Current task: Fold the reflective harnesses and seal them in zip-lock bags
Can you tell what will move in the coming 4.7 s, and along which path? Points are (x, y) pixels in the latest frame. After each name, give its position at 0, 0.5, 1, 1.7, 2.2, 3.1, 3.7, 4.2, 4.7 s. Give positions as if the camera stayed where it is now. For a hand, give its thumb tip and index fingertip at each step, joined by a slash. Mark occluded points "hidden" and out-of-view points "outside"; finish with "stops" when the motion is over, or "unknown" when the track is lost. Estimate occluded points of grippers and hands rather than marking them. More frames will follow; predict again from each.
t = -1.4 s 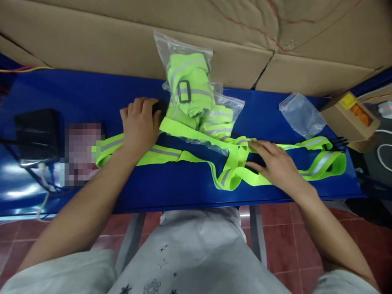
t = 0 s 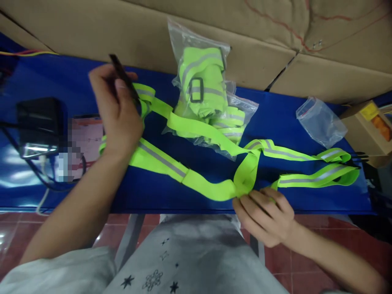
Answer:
neon yellow reflective harness: (236, 167) (237, 172) (236, 171) (235, 173) (241, 166) (223, 164) (224, 164) (248, 155) (226, 151)
right hand: (238, 208)/(231, 204) (310, 165)/(347, 147) unknown

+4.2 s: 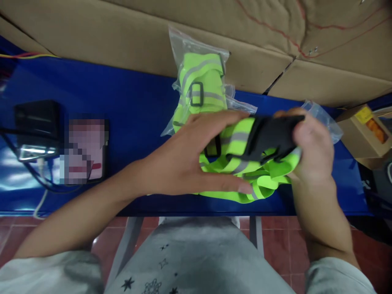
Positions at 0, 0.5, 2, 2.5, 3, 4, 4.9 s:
neon yellow reflective harness: (248, 159) (226, 154) (231, 145) (228, 152) (223, 142) (228, 177) (241, 158)
left hand: (248, 186)/(254, 123) (249, 133)/(249, 117) (236, 105)/(239, 97) (241, 114)/(242, 109) (227, 93)/(223, 90) (252, 161)/(250, 148) (248, 184)/(256, 190)
right hand: (290, 122)/(273, 127) (262, 95)/(235, 81) (244, 97)/(242, 121) (224, 131)/(221, 124) (241, 117)/(232, 126) (226, 148)/(223, 129) (246, 130)/(246, 134)

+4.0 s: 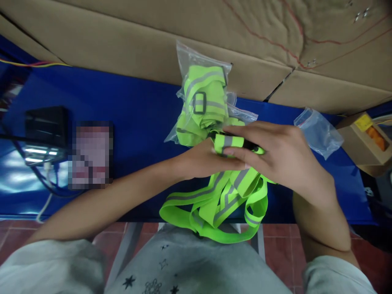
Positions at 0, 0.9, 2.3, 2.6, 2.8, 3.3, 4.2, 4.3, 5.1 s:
neon yellow reflective harness: (230, 184) (243, 166) (278, 133) (268, 139) (254, 148) (246, 147) (226, 163) (237, 151) (249, 139)
left hand: (254, 168)/(251, 155) (250, 191)/(257, 198) (241, 200)/(268, 190) (244, 199)/(261, 197) (246, 190)/(257, 188) (243, 179)/(241, 168) (251, 170)/(254, 167) (254, 183)/(258, 175) (253, 180)/(251, 167)
right hand: (228, 156)/(226, 137) (248, 139)/(248, 142) unknown

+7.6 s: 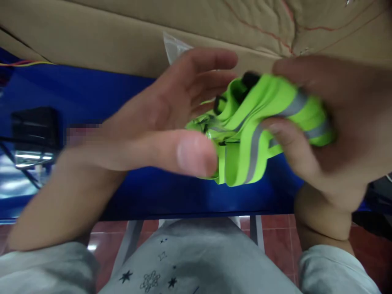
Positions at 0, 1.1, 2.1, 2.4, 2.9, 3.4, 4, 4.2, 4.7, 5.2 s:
neon yellow reflective harness: (263, 123) (231, 138) (228, 141) (237, 135) (244, 145) (241, 173) (201, 131) (192, 129) (207, 137) (216, 151)
left hand: (250, 159)/(245, 74) (248, 164)/(245, 151) (229, 161)/(232, 157) (228, 159)/(227, 157) (238, 153)/(250, 110) (236, 167)/(257, 153) (205, 112)/(197, 119) (200, 108)/(193, 120) (212, 122)/(205, 120) (222, 138)/(212, 116)
right hand: (254, 136)/(253, 77) (244, 98)/(231, 101) (234, 108)/(232, 127) (252, 93)/(237, 116) (248, 121)/(233, 128) unknown

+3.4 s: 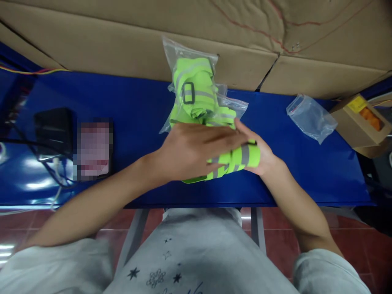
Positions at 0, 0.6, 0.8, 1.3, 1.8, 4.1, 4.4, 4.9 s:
neon yellow reflective harness: (233, 159) (196, 122) (188, 120) (202, 128) (212, 141) (215, 131) (209, 121) (220, 142)
left hand: (228, 154)/(247, 139) (199, 104)/(193, 113) (194, 101)/(190, 113) (205, 113)/(200, 113) (215, 128)/(207, 109) (207, 114)/(217, 119) (205, 118)/(198, 97) (225, 144)/(218, 124)

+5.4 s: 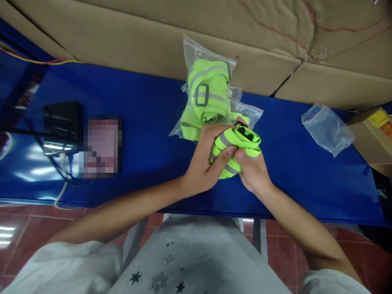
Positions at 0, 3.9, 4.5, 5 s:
neon yellow reflective harness: (236, 149) hidden hidden (285, 156)
clear zip-lock bag: (328, 129) (222, 140) (256, 160) (229, 140)
left hand: (234, 148)/(237, 130) (200, 133)/(199, 128) (205, 167)/(210, 166) (190, 119)/(204, 116)

